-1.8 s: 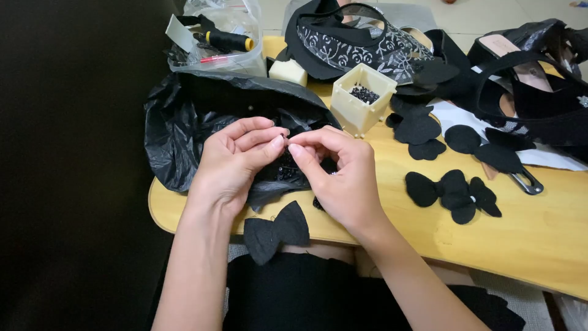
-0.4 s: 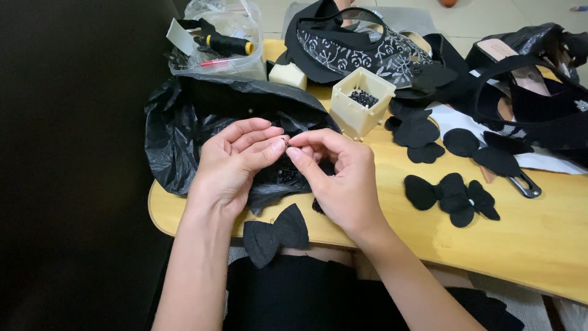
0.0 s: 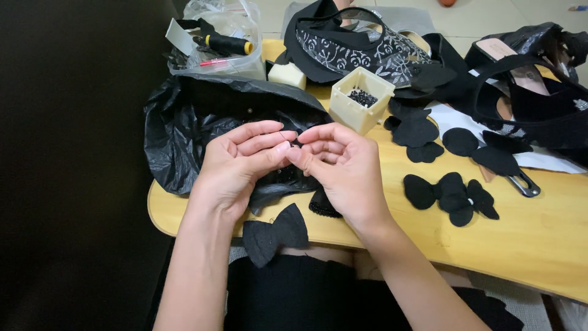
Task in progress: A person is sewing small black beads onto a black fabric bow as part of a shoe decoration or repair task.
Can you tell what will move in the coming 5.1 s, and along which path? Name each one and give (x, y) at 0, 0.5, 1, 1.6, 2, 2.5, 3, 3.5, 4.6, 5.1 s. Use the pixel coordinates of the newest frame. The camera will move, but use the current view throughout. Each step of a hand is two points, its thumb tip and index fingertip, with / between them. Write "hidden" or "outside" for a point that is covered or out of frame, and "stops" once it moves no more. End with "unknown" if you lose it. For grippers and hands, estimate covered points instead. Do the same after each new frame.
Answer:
black beaded bow with rhinestone: (322, 200) (322, 200) (322, 200) (322, 200) (322, 200) (322, 200) (322, 200) (322, 200) (287, 180) (311, 180)
sewing needle with black thread: (294, 143) (306, 138) (314, 136) (301, 119) (296, 128) (307, 114) (316, 110) hidden hidden hidden
left hand: (287, 150)/(276, 125) (298, 141)/(289, 126) (310, 140)/(299, 122) (308, 130)/(294, 116) (293, 124)/(279, 110) (325, 124)/(322, 120) (339, 110)/(345, 111) (333, 140)/(337, 151) (318, 143)/(324, 155) (328, 159)/(332, 168)
right hand: (288, 150)/(300, 139) (312, 130)/(312, 127) (334, 116)/(317, 126) (311, 130)/(304, 124) (307, 135)/(300, 134) (329, 120)/(326, 125) (358, 110)/(340, 114) (328, 124)/(318, 121) (450, 93)/(445, 87) (335, 150)/(320, 153)

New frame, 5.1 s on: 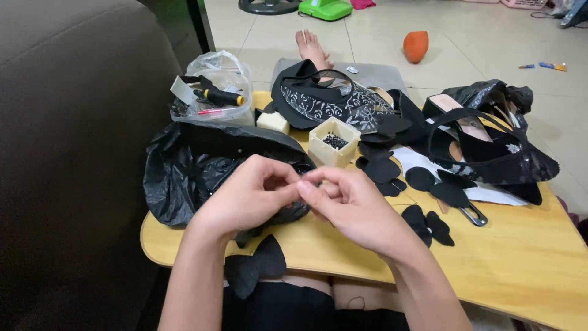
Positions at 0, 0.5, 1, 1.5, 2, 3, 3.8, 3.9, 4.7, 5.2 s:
black beaded bow with rhinestone: (287, 211) (303, 206) (295, 200) (306, 145) (300, 156) (307, 161) (310, 162) (309, 162) (300, 156) (300, 160)
sewing needle with black thread: hidden (317, 182) (301, 180) (322, 175) (324, 180) (327, 184) (328, 187) (327, 187) (335, 170) (318, 188)
left hand: (301, 193)/(305, 201) (308, 213)/(309, 190) (294, 197)/(295, 182) (292, 168)/(296, 160) (301, 175)/(293, 164) (317, 185)/(299, 166) (320, 192)/(299, 165) (321, 192)/(299, 164) (310, 187)/(294, 162) (309, 193)/(293, 164)
right hand: (304, 185)/(293, 188) (329, 179)/(323, 186) (312, 180)/(307, 178) (331, 175)/(327, 172) (335, 183)/(330, 176) (338, 187)/(332, 180) (336, 191)/(338, 183) (335, 193)/(338, 184) (349, 171)/(340, 171) (327, 196)/(325, 185)

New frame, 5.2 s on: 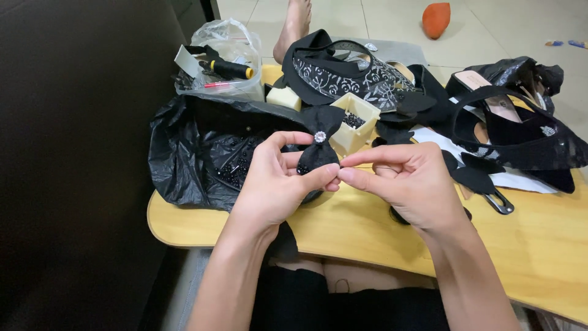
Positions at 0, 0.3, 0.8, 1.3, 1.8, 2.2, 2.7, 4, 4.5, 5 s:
black beaded bow with rhinestone: (320, 139) (319, 143) (180, 126) (173, 127) (256, 127) (276, 133) (280, 134) (286, 135) stops
sewing needle with black thread: (339, 169) (342, 172) (414, 140) (376, 144) (335, 148) (298, 151) (309, 151) (309, 151) (309, 146) (310, 159)
left hand: (331, 173)/(313, 143) (327, 177)/(310, 148) (179, 139)/(184, 131) (179, 145)/(184, 137) (267, 155)/(254, 132) (281, 155)/(274, 141) (281, 154)/(281, 144) (251, 126)/(284, 145) (296, 170)/(291, 145) (295, 165)/(294, 143)
right hand: (349, 177)/(347, 166) (351, 171)/(348, 173) (421, 144)/(418, 145) (409, 137)/(409, 134) (283, 133)/(258, 144) (306, 154)/(309, 163) (318, 152)/(320, 158) (321, 154)/(326, 161) (326, 150)/(318, 150) (319, 169)/(316, 156)

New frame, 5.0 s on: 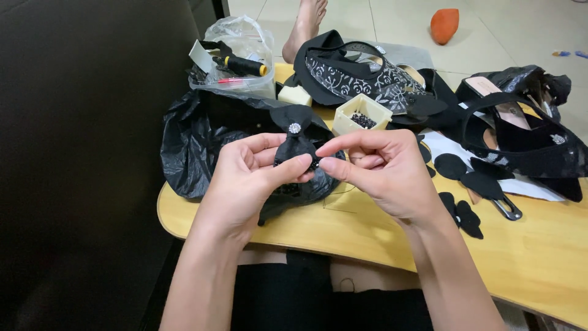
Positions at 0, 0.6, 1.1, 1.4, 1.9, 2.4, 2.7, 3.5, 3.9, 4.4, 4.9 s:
black beaded bow with rhinestone: (295, 133) (293, 133) (288, 136) (292, 136) (291, 137) (197, 119) (173, 115) (241, 131) (211, 131) (193, 143) (234, 129)
sewing needle with black thread: (318, 158) (322, 153) (321, 154) (321, 152) (322, 155) (383, 143) (399, 156) (267, 128) (346, 117) (430, 106) (289, 148)
left hand: (303, 165)/(302, 142) (299, 163)/(299, 142) (306, 164)/(303, 148) (306, 167)/(307, 151) (310, 160)/(307, 154) (205, 131)/(211, 126) (175, 123)/(182, 115) (258, 161)/(257, 141) (231, 158)/(222, 142) (213, 165)/(204, 156) (265, 147)/(256, 132)
right hand: (327, 169)/(324, 156) (332, 162)/(331, 156) (333, 160)/(329, 157) (332, 159)/(330, 155) (331, 160)/(329, 157) (387, 148)/(386, 151) (407, 159)/(405, 164) (278, 138)/(267, 126) (361, 123)/(355, 135) (440, 105)/(434, 111) (311, 142)/(295, 149)

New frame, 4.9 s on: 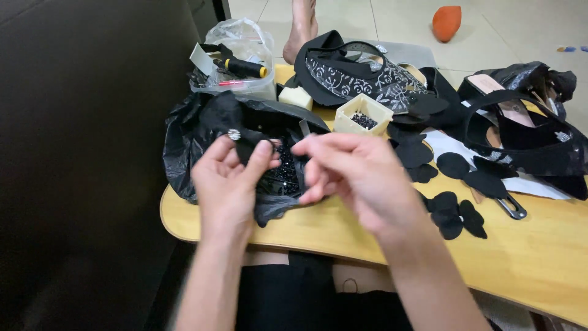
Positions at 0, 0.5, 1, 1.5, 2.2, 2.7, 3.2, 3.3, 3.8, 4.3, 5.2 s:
black beaded bow with rhinestone: (236, 131) (240, 128) (243, 128) (246, 131) (250, 134) (265, 137) (291, 136) (293, 136) (275, 134) (255, 144) (330, 168)
sewing needle with black thread: (291, 149) (287, 146) (288, 145) (292, 147) (292, 145) (294, 138) (327, 143) (327, 145) (526, 114) (513, 100) hidden
left hand: (267, 149)/(258, 134) (274, 143)/(265, 134) (279, 145)/(268, 135) (280, 147)/(268, 134) (282, 148)/(271, 129) (290, 155)/(284, 158) (319, 164)/(320, 152) (319, 162)/(323, 153) (295, 155)/(299, 152) (267, 162)/(274, 161) (322, 222)/(313, 200)
right hand: (313, 143)/(297, 151) (294, 158)/(283, 170) (296, 159)/(285, 171) (300, 161)/(289, 171) (297, 158)/(288, 167) (303, 152)/(311, 154) (331, 143)/(315, 144) (337, 143)/(325, 143) (518, 109)/(534, 119) (512, 97)/(499, 113) (328, 159)/(339, 168)

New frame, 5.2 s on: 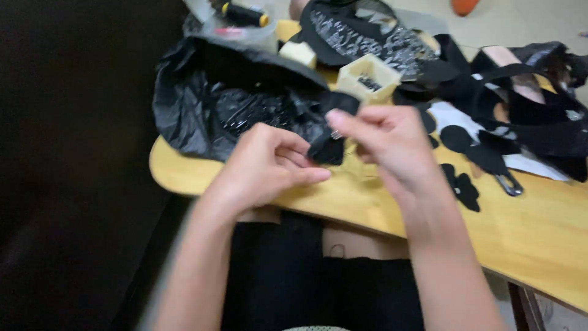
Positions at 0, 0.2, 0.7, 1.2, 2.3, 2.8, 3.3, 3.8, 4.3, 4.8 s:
black beaded bow with rhinestone: (334, 131) (361, 114) (349, 123) (361, 119) (426, 112) (404, 110) (380, 121) (353, 89) (306, 71) (307, 103)
sewing needle with black thread: hidden hidden hidden hidden hidden hidden hidden hidden (486, 116) (481, 102)
left hand: (321, 186)/(313, 164) (269, 217)/(249, 232) (298, 224)/(276, 219) (299, 232)/(279, 242) (382, 72)/(406, 122) (354, 101)/(363, 95) (368, 130)/(381, 114) (352, 106)/(365, 96) (307, 89)/(309, 70) (312, 83)/(322, 100)
right hand: (333, 121)/(344, 132) (368, 99)/(384, 122) (353, 108)/(365, 126) (368, 104)/(381, 123) (438, 84)/(425, 105) (415, 81)/(405, 101) (393, 92)/(404, 125) (431, 77)/(400, 102) (501, 118)/(490, 114) (493, 104)/(482, 106)

